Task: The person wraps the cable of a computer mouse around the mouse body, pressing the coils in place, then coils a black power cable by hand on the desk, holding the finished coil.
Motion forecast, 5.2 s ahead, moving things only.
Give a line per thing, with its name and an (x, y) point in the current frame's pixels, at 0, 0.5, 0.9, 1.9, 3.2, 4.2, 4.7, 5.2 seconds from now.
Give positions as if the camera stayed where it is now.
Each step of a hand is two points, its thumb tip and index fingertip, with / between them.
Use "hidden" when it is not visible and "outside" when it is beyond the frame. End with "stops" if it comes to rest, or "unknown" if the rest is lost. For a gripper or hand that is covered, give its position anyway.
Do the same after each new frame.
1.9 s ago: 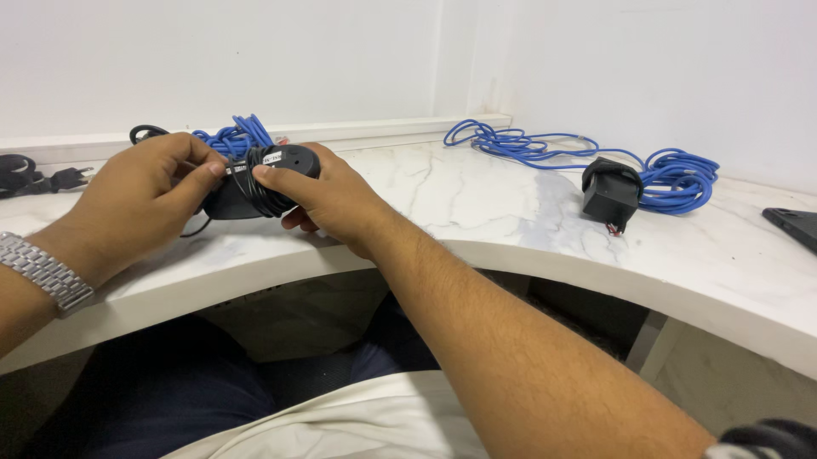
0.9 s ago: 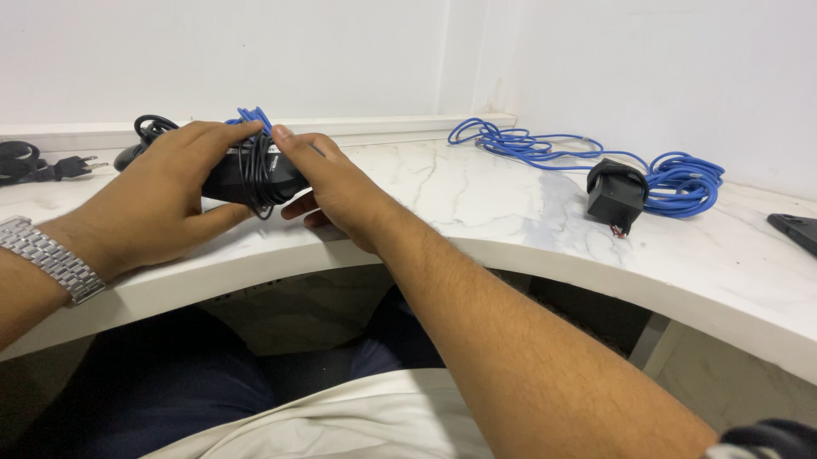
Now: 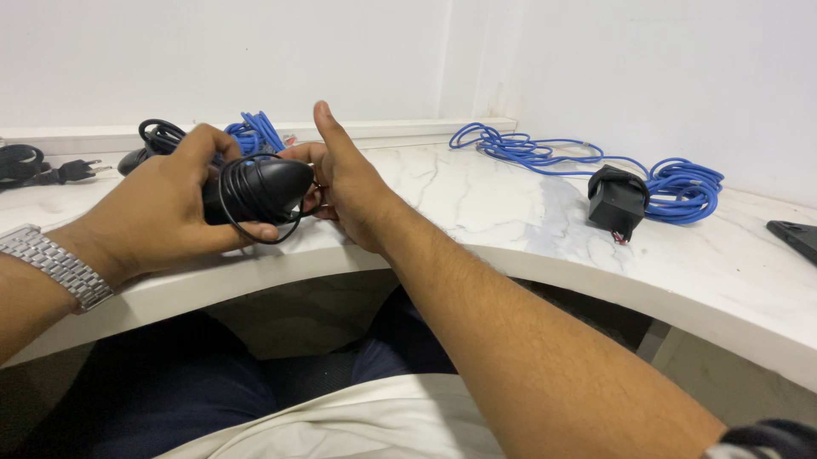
black wired computer mouse: (255, 190) (195, 155) (213, 153) (224, 159) (218, 154) (239, 182) (214, 153) (151, 125)
left hand: (281, 237)/(232, 158) (228, 185)/(152, 148) (240, 193)/(193, 137) (247, 190)/(197, 130) (244, 178)/(205, 131) (256, 199)/(264, 164) (238, 167)/(215, 131) (203, 143)/(122, 101)
right hand: (322, 109)/(272, 167) (293, 174)/(312, 192) (400, 166)/(426, 143) (343, 150)/(352, 159) (349, 141)/(349, 153) (274, 208)/(281, 187) (308, 153)/(316, 164) (330, 167)/(326, 160)

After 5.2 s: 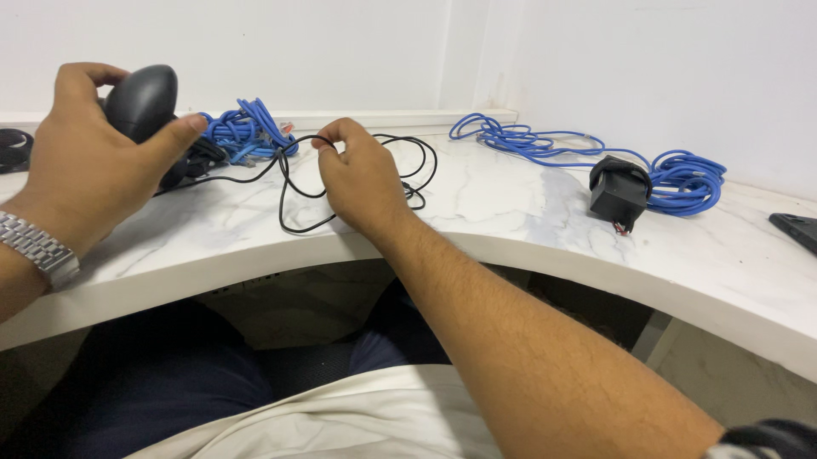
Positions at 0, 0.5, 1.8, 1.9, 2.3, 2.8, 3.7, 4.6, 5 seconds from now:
black wired computer mouse: (140, 107) (210, 160) (156, 145) (162, 147) (174, 155) (184, 165) (221, 144) (246, 144) (230, 137)
left hand: (194, 126)/(110, 82) (227, 200)/(198, 130) (178, 129)/(155, 121) (179, 127)/(178, 125) (168, 121)/(182, 127) (189, 114)/(208, 144) (231, 165)/(205, 116) (248, 180)/(248, 118) (235, 168)/(223, 131)
right hand: (325, 154)/(322, 147) (363, 143)/(357, 135) (331, 187)/(338, 181) (337, 170)/(335, 163) (242, 133)/(243, 121) (209, 142)/(251, 126) (251, 124)/(253, 166) (271, 122)/(271, 169) (251, 119)/(264, 166)

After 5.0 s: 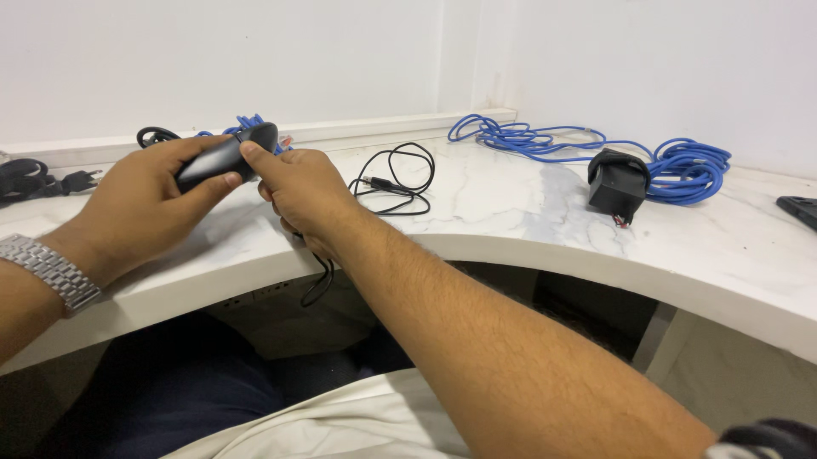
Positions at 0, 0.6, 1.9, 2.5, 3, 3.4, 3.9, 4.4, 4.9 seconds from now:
black wired computer mouse: (226, 159) (215, 167) (245, 160) (239, 161) (211, 163) (210, 169) (205, 170) (214, 175) (212, 175)
left hand: (232, 189)/(220, 153) (191, 151)/(221, 173) (218, 199)/(227, 110) (249, 189)/(217, 138) (222, 155)/(182, 144) (204, 151)/(201, 158) (193, 144)/(228, 171) (202, 154)/(224, 149) (194, 145)/(224, 163)
right hand: (245, 141)/(261, 186) (228, 143)/(256, 190) (250, 119)/(261, 178) (234, 146)/(262, 184) (210, 150)/(234, 181) (220, 150)/(229, 162) (214, 150)/(244, 179) (234, 164)/(253, 194) (238, 158)/(277, 183)

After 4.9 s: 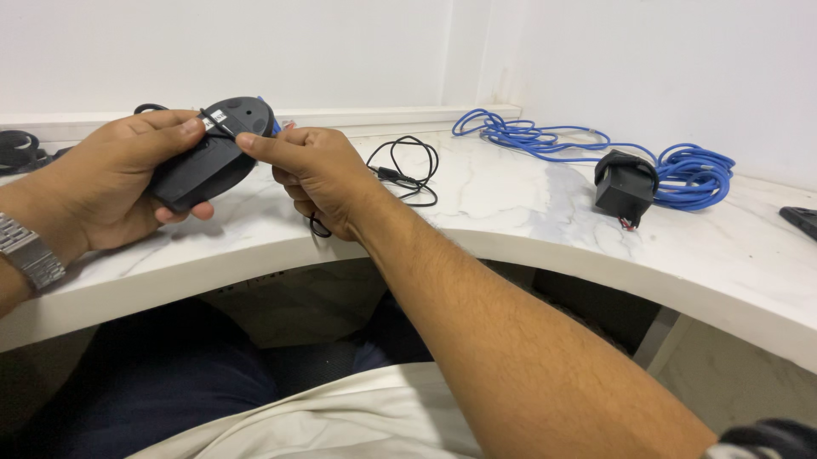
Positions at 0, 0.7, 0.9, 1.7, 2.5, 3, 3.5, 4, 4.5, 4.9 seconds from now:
black wired computer mouse: (213, 153) (225, 159) (253, 153) (263, 142) (236, 139) (224, 146) (234, 149) (221, 143) (216, 134) (217, 137)
left hand: (195, 121)/(226, 142) (211, 138)/(209, 134) (233, 152)/(223, 124) (265, 187)/(248, 94) (263, 174)/(236, 102) (232, 123)/(262, 137) (243, 132)/(225, 118) (231, 125)/(220, 121) (190, 93)/(195, 82) (192, 96)/(189, 92)
right hand: (241, 136)/(279, 164) (248, 138)/(282, 172) (263, 131)/(289, 169) (267, 127)/(288, 164) (256, 126)/(279, 161) (225, 103)/(256, 164) (238, 112)/(284, 176) (234, 103)/(256, 169) (184, 172)/(270, 120) (192, 185)/(266, 112)

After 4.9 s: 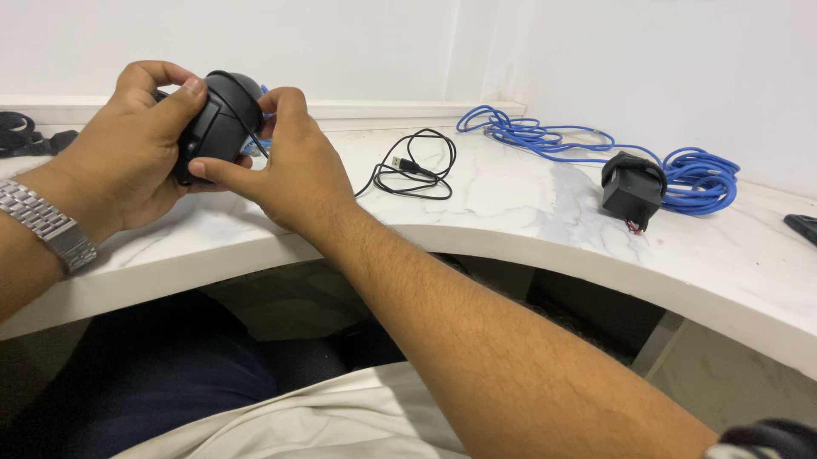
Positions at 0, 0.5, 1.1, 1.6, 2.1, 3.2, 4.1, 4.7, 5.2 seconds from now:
black wired computer mouse: (220, 125) (217, 132) (212, 131) (215, 131) (212, 135) (209, 147) (243, 127) (222, 120) (214, 126)
left hand: (196, 83)/(193, 79) (198, 90)/(198, 85) (212, 94)/(177, 79) (226, 107)/(184, 73) (229, 112)/(194, 84) (188, 72)/(217, 92) (239, 130)/(216, 82) (236, 170)/(227, 149) (234, 156)/(202, 109)
right hand: (194, 173)/(270, 102) (196, 177)/(260, 101) (186, 185)/(246, 90) (196, 204)/(244, 87) (198, 210)/(240, 96) (218, 123)/(262, 167) (242, 94)/(254, 140) (210, 106)/(239, 150) (211, 111)/(227, 144)

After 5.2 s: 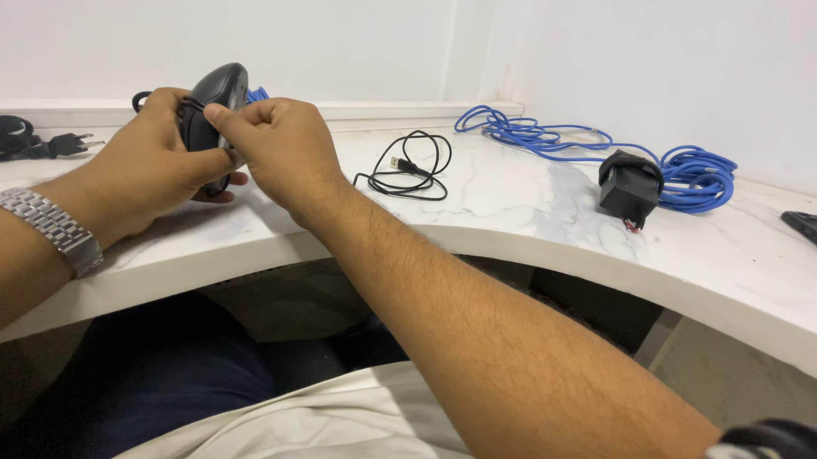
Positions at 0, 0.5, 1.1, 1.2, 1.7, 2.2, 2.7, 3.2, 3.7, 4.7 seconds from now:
left hand: (234, 156)/(202, 110) (242, 148)/(251, 130) (221, 107)/(237, 146) (223, 99)/(246, 137) (211, 91)/(227, 125) (194, 98)/(220, 127) (182, 96)/(223, 126) (185, 79)/(221, 110) (183, 76)/(215, 114) (212, 103)/(215, 112)
right hand: (211, 111)/(227, 144) (220, 122)/(252, 155) (236, 127)/(275, 170) (231, 133)/(279, 169) (230, 131)/(270, 175) (224, 135)/(275, 172) (224, 136)/(268, 172) (217, 125)/(270, 161) (214, 124)/(254, 171) (224, 125)/(258, 157)

